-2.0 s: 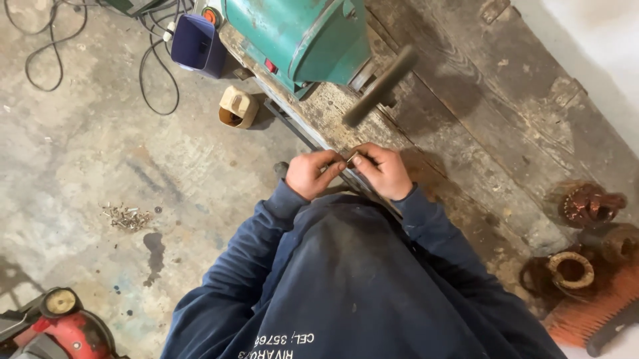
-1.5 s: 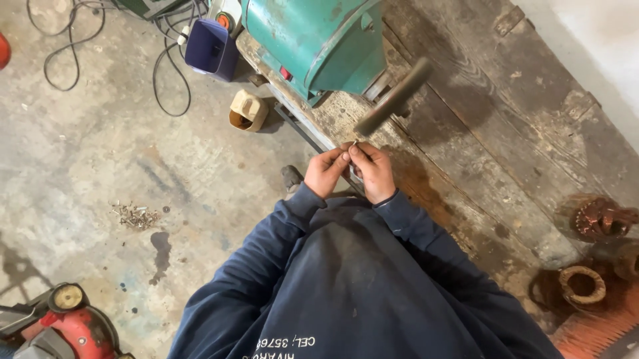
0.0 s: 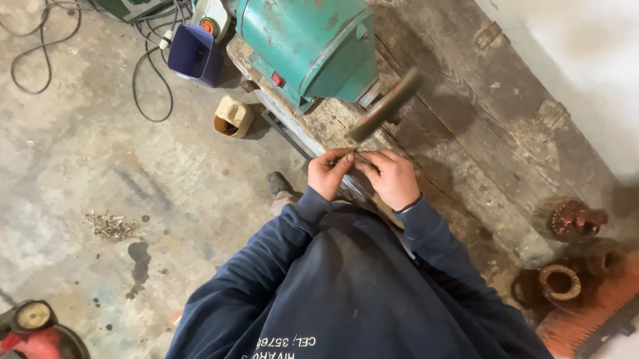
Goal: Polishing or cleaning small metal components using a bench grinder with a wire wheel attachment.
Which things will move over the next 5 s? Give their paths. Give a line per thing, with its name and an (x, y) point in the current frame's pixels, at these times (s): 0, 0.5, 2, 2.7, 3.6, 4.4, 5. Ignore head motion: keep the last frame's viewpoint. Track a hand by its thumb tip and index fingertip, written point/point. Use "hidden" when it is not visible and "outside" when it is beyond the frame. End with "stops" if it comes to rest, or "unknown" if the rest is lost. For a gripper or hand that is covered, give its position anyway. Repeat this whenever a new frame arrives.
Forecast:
small metal screw: (358, 155) (362, 144) (362, 144) (362, 148) (354, 162) (345, 185) hidden
left hand: (351, 157)/(353, 151) (356, 156)/(362, 147) (357, 157)/(364, 149) (354, 156)/(362, 155) (344, 165)/(344, 152) (336, 188)/(339, 178) (233, 175)/(235, 176)
right hand: (360, 164)/(361, 155) (365, 147)/(364, 142) (366, 137)/(366, 145) (374, 136)/(369, 155) (371, 154)/(365, 174) (356, 187)/(358, 178) (324, 202)/(326, 199)

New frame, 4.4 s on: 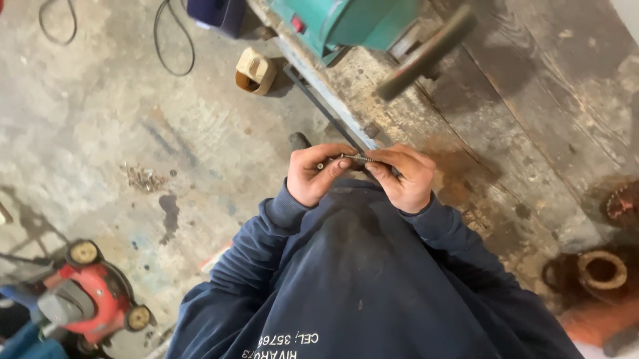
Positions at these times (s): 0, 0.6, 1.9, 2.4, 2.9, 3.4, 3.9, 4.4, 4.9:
small metal screw: (321, 166) hidden (268, 145) (355, 144) (372, 110) (380, 98) (382, 92) (386, 92) (389, 92)
left hand: (346, 161)/(350, 149) (248, 140)/(249, 141) (263, 140)/(281, 127) (354, 146)/(363, 130) (365, 113)/(375, 109) (375, 102)/(385, 100) (375, 96)/(384, 95) (377, 98)/(388, 95) (380, 99)/(389, 97)
right hand: (369, 160)/(371, 150) (338, 172)/(340, 168) (281, 173)/(286, 159) (353, 153)/(355, 144) (379, 115)/(384, 112) (386, 101)/(386, 97) (387, 95)/(387, 90) (390, 91)/(393, 90) (396, 87)/(392, 102)

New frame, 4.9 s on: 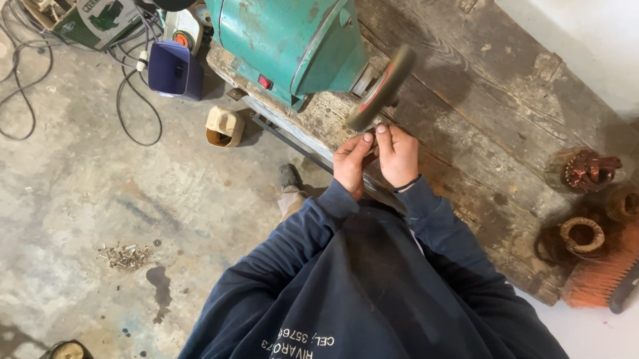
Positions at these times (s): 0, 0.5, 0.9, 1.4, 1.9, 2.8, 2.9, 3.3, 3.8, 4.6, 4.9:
small metal screw: (373, 131) (359, 140) (356, 135) (351, 151) (354, 151) (363, 134) (363, 133) (363, 143) (367, 141) stops
left hand: (366, 138)/(374, 135) (355, 147)/(360, 141) (355, 140)/(353, 136) (342, 153)/(345, 148) (342, 152)/(346, 143) (352, 134)/(352, 118) (351, 139)/(352, 119) (355, 155)/(355, 138) (362, 143)/(373, 135) stops
right hand: (380, 126)/(378, 139) (363, 147)/(354, 150) (353, 144)/(342, 141) (357, 153)/(356, 155) (368, 156)/(362, 158) (372, 143)/(372, 142) (373, 143)/(373, 144) (373, 139)/(372, 140) (371, 148)/(374, 143) (371, 142)/(371, 145) (376, 140)/(372, 151)

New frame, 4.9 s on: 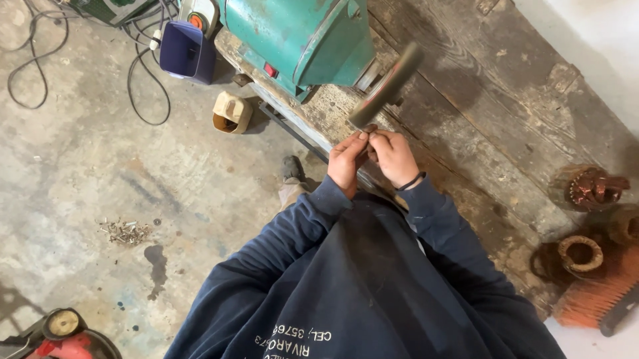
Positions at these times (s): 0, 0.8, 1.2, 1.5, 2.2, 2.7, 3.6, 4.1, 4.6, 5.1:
right hand: (374, 135)/(368, 146) (369, 140)/(374, 131) (367, 137)/(375, 138) (368, 132)/(375, 131) (374, 126)/(372, 139) (377, 129)/(386, 142) (372, 140)/(373, 135) (375, 139)/(370, 147) (378, 137)/(382, 153) (368, 145)/(372, 142)

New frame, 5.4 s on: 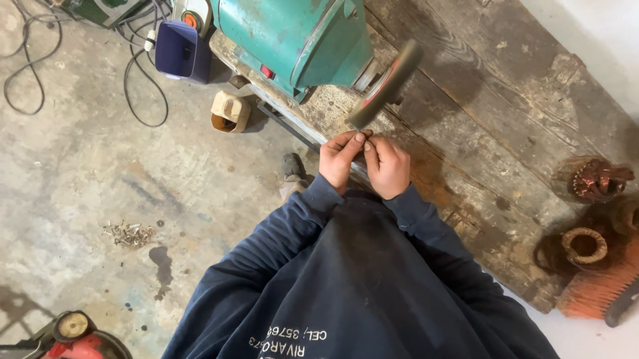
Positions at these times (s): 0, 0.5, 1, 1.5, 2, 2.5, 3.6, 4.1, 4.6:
small metal screw: (364, 137) (363, 133) (372, 137) (309, 180) hidden hidden hidden hidden hidden
left hand: (360, 137)/(367, 133) (359, 136)/(368, 135) (369, 139)/(373, 142) (301, 186)/(303, 180) (157, 192)/(169, 189) (191, 210)/(180, 209) (170, 221)/(171, 214) (171, 226)/(172, 221) (176, 221)/(177, 220)
right hand: (366, 143)/(368, 140) (371, 138)/(366, 150) (379, 141)/(381, 154) (315, 189)/(307, 189) (209, 159)/(211, 164) (241, 91)/(244, 98) (152, 157)/(151, 154) unknown

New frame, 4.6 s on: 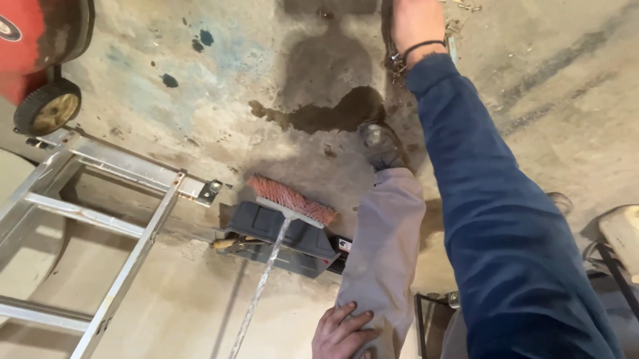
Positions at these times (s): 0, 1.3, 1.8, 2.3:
left hand: (373, 347)/(370, 333) outside/(376, 358) (389, 357)/(393, 343) (431, 350)/(429, 335)

